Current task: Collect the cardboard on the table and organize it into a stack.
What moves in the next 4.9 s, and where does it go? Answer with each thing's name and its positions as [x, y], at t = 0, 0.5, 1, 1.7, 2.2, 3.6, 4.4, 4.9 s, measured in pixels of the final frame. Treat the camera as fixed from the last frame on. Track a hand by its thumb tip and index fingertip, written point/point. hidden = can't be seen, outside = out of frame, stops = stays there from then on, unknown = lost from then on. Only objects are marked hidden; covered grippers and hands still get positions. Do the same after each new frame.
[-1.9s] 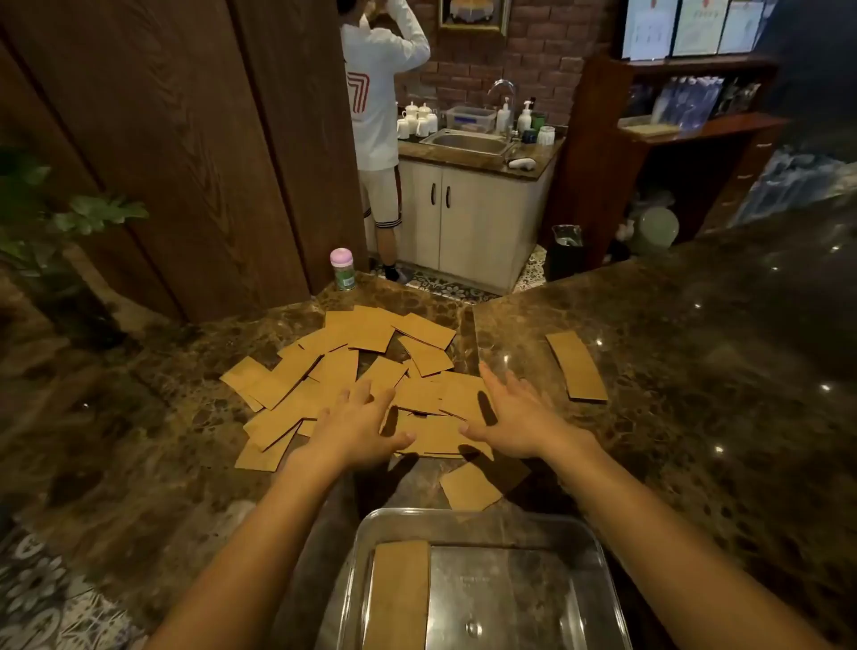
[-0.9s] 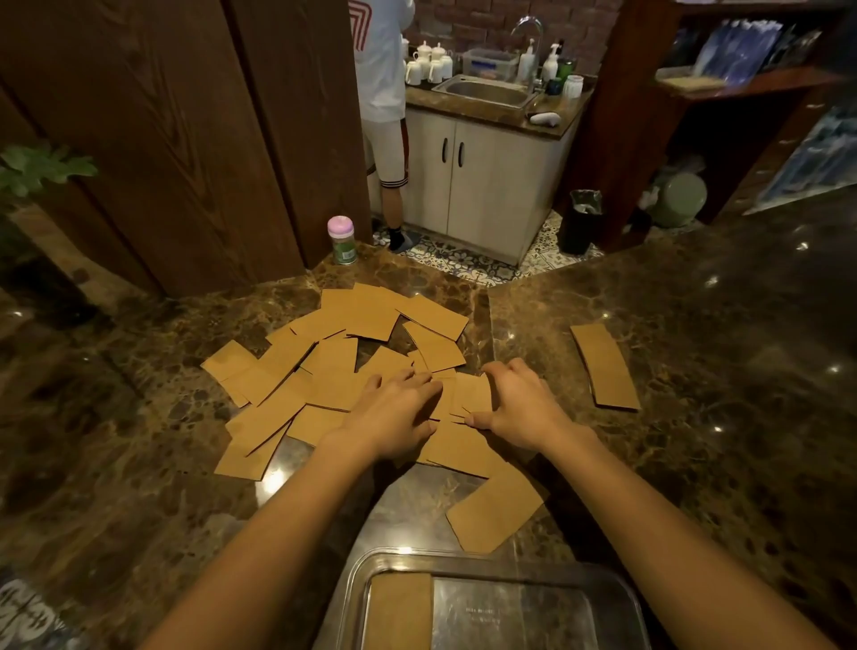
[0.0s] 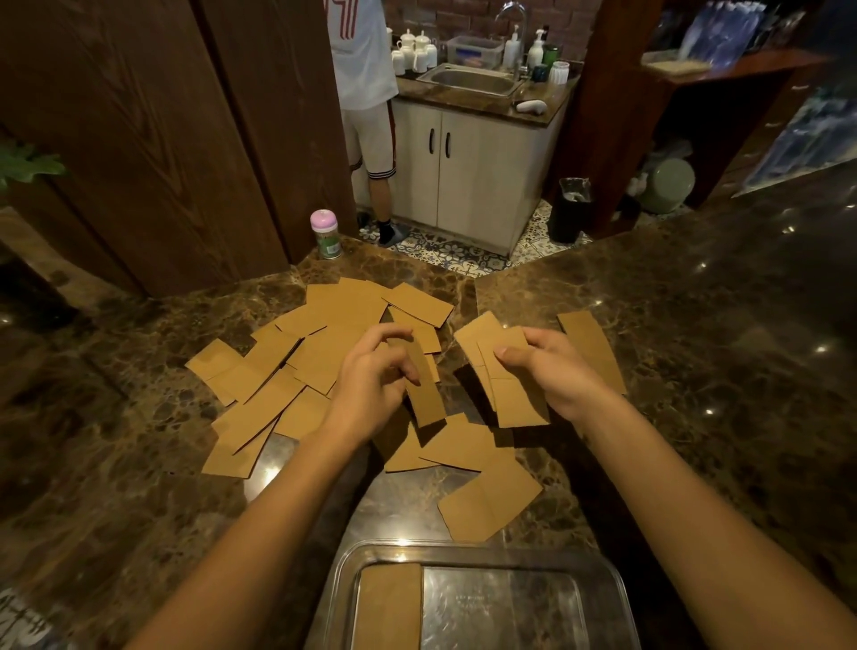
stack of brown cardboard sleeves: [503, 373] [468, 378] [443, 368] [397, 369] [370, 390] [393, 346] [406, 361] [390, 350]
brown cardboard sleeve: [467, 446] [467, 446] [467, 446] [467, 446] [439, 442] [478, 319] [453, 331] [445, 385]
left hand: [400, 382]/[412, 382] [428, 360]/[441, 348] [443, 333]/[453, 324] [382, 318]/[405, 317] [351, 336]/[375, 335] [431, 359]/[399, 308] [412, 328]/[408, 301] [431, 348]/[411, 322]
right hand: [498, 350]/[489, 342] [467, 348]/[457, 342] [442, 334]/[431, 324] [441, 434]/[443, 326] [438, 476]/[428, 407] [467, 333]/[464, 318] [463, 326]/[436, 312] [449, 393]/[437, 344]

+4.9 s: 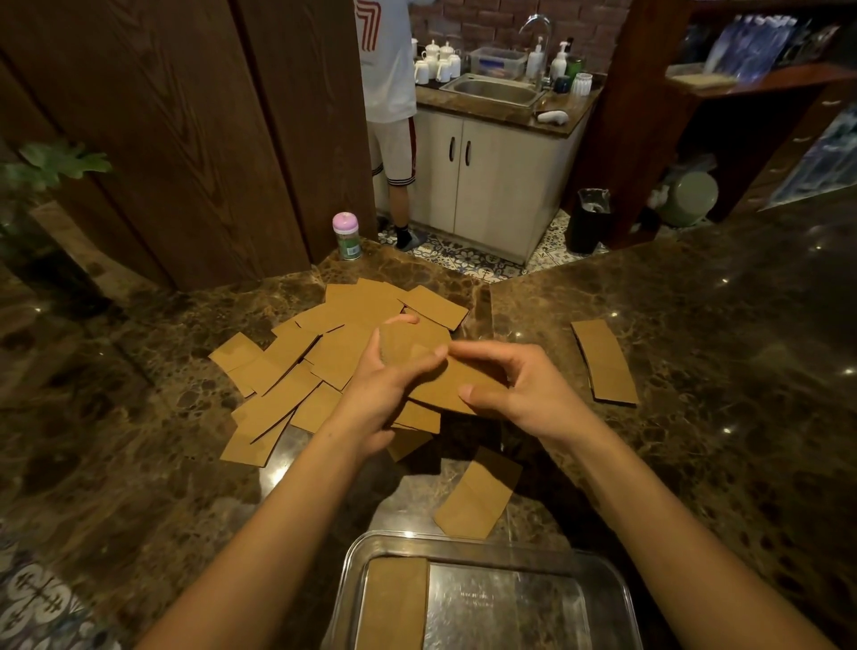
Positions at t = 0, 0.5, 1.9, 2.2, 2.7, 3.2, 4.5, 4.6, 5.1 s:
stack of brown cardboard sleeves: [406, 348] [416, 357] [422, 408] [418, 416] [431, 419] [422, 414] [323, 396] [324, 397] [398, 387]
brown cardboard sleeve: [478, 493] [478, 493] [469, 437] [460, 436] [429, 424] hidden hidden hidden hidden
brown cardboard sleeve: hidden hidden hidden hidden hidden hidden [400, 419] [417, 429] [442, 356]
left hand: [445, 348]/[427, 322] [455, 368]/[444, 328] [417, 334]/[451, 361] [433, 344]/[459, 380] [449, 347]/[463, 354] [435, 342]/[459, 370] [349, 370]/[349, 384] [349, 371]/[350, 386] [405, 330]/[435, 364]
right hand: [461, 393]/[451, 344] [470, 350]/[464, 319] [472, 391]/[455, 377] [465, 385]/[453, 370] [448, 365]/[454, 357] [407, 459]/[429, 385] [395, 450]/[431, 398] [421, 455]/[432, 426] [456, 380]/[440, 378]

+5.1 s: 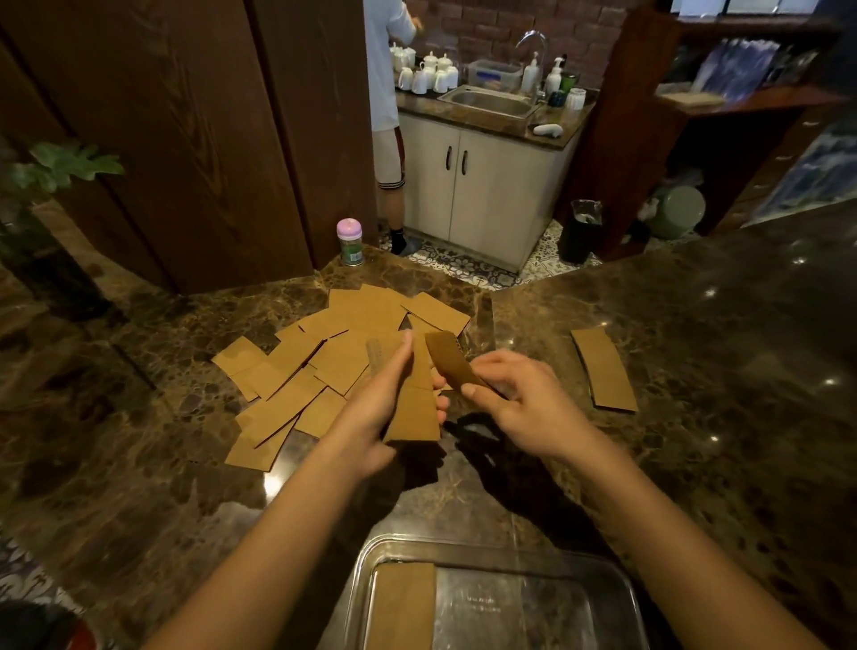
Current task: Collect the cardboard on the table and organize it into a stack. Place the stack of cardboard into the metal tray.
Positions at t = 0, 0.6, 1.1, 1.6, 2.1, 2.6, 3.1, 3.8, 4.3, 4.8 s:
stack of brown cardboard sleeves: [408, 391] [412, 377] [412, 366] [443, 387] [450, 400] [454, 408] [450, 422] [441, 519] [425, 643] [394, 644]
brown cardboard sleeve: [451, 362] [449, 383] [469, 359] hidden hidden hidden hidden hidden hidden hidden
left hand: [417, 335]/[445, 369] [455, 388]/[447, 359] [460, 367]/[452, 340] [460, 335]/[466, 329] [460, 355]/[468, 337] [464, 354]/[476, 322] [471, 377]/[512, 389] [426, 485]/[492, 525] [366, 641]/[371, 572] [360, 629]/[375, 599]
right hand: [465, 385]/[449, 383] [475, 378]/[473, 327] [476, 361]/[491, 381] [452, 407]/[493, 380] [442, 475]/[462, 390] [445, 482]/[470, 390] [440, 511]/[457, 392] outside/[441, 498] outside/[408, 623] outside/[377, 604]

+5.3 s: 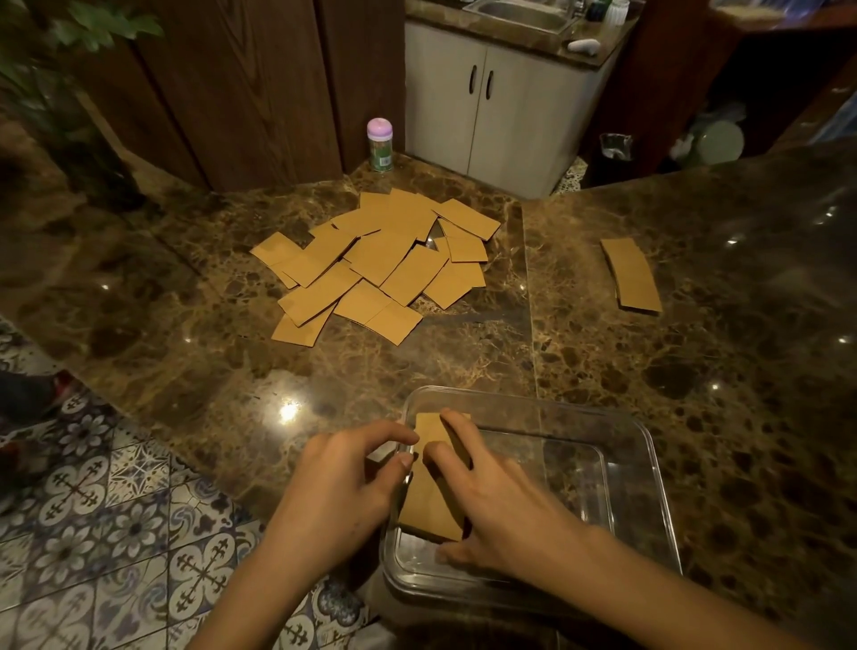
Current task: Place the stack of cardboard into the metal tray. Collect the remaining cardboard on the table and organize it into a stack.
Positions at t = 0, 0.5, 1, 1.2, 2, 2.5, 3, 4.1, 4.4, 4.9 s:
stack of brown cardboard sleeves: hidden hidden hidden hidden hidden hidden [497, 243] [507, 296] stops
brown cardboard sleeve: [320, 292] [320, 292] [320, 292] [320, 292] hidden hidden [308, 314] [299, 333] stops
brown cardboard sleeve: [378, 312] [378, 312] [378, 312] [378, 312] [378, 312] [378, 312] [397, 369] [398, 409] stops
left hand: [410, 452]/[423, 433] [410, 453]/[423, 433] [408, 453]/[421, 435] [409, 452]/[420, 433] [400, 277]/[373, 242] [406, 245]/[384, 219] [439, 293]/[430, 260] [455, 279]/[447, 250] [461, 298]/[454, 263] [462, 289]/[455, 274]
right hand: [435, 546]/[427, 449] [433, 550]/[434, 467] [435, 544]/[432, 461] [426, 552]/[433, 463] [415, 287]/[431, 248] [398, 218]/[414, 198] [413, 242]/[417, 221] [494, 294]/[520, 253] [483, 313]/[515, 268] [485, 314]/[526, 285]

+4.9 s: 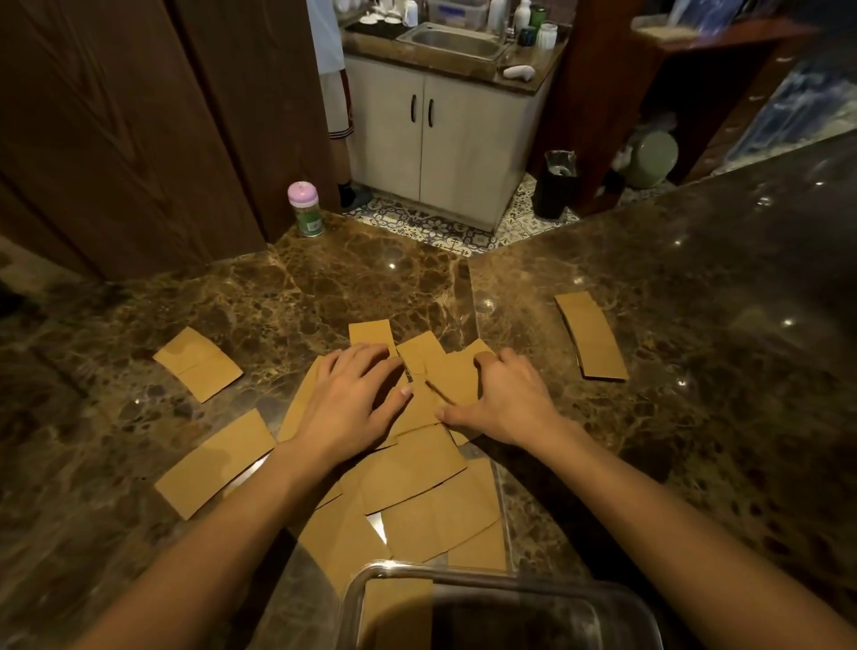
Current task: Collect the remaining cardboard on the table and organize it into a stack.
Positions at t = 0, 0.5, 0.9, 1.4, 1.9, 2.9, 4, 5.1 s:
stack of brown cardboard sleeves: [458, 378] [482, 376] [466, 371] [432, 359] [447, 364] [456, 372] [426, 360] [387, 377]
left hand: [406, 385]/[398, 362] [426, 370]/[412, 341] [437, 371]/[431, 341] [430, 379]/[402, 330] [398, 343]/[415, 330] [445, 371]/[444, 347] [432, 347]/[449, 344] [384, 338]/[389, 310]
right hand: [436, 410]/[480, 363] [455, 381]/[471, 351] [479, 345]/[469, 336] [497, 339]/[481, 326] [491, 347]/[481, 333] [483, 341]/[474, 322] [494, 342]/[530, 281] [520, 332]/[521, 332]

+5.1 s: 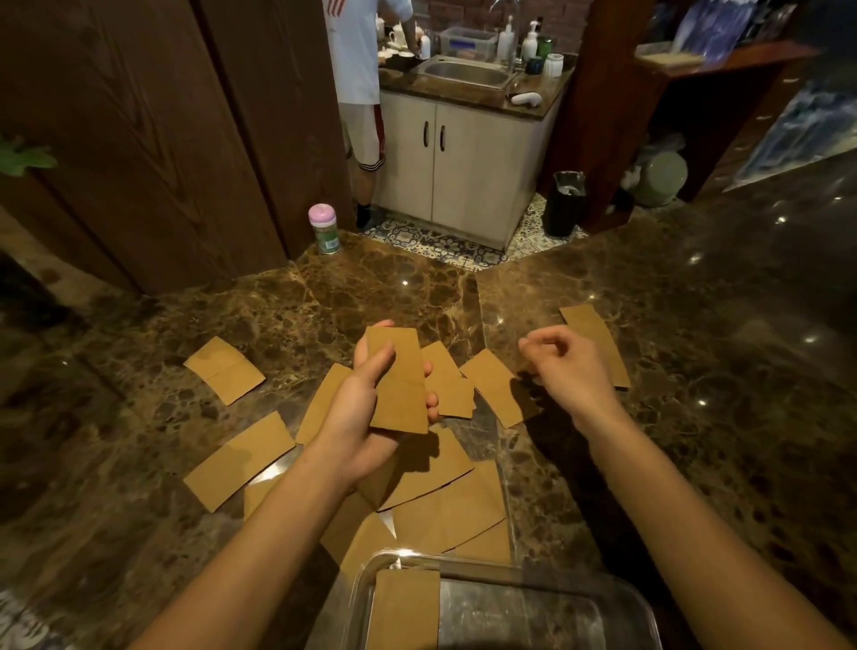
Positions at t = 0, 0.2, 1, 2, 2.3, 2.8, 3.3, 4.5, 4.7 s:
stack of brown cardboard sleeves: [398, 379] [402, 382] [413, 370] [327, 427] [342, 425] [372, 405] [396, 418] [370, 412] [392, 410]
brown cardboard sleeve: [499, 387] [496, 386] [417, 365] hidden hidden hidden hidden hidden hidden
brown cardboard sleeve: hidden hidden hidden [408, 430] [426, 407] [374, 402] hidden hidden hidden
left hand: [396, 343]/[400, 318] [397, 344]/[407, 325] [385, 324]/[419, 319] [303, 373]/[331, 365] [318, 370]/[346, 360] [386, 373]/[380, 338] [394, 368]/[417, 335] [374, 383]/[367, 340] [396, 383]/[392, 336]
right hand: [523, 340]/[524, 340] [487, 384]/[523, 354] [424, 356]/[438, 346] [416, 424]/[407, 422] [443, 381]/[427, 394] [386, 398]/[396, 378] [382, 486]/[406, 389] [477, 360]/[465, 345] [471, 366]/[495, 287]

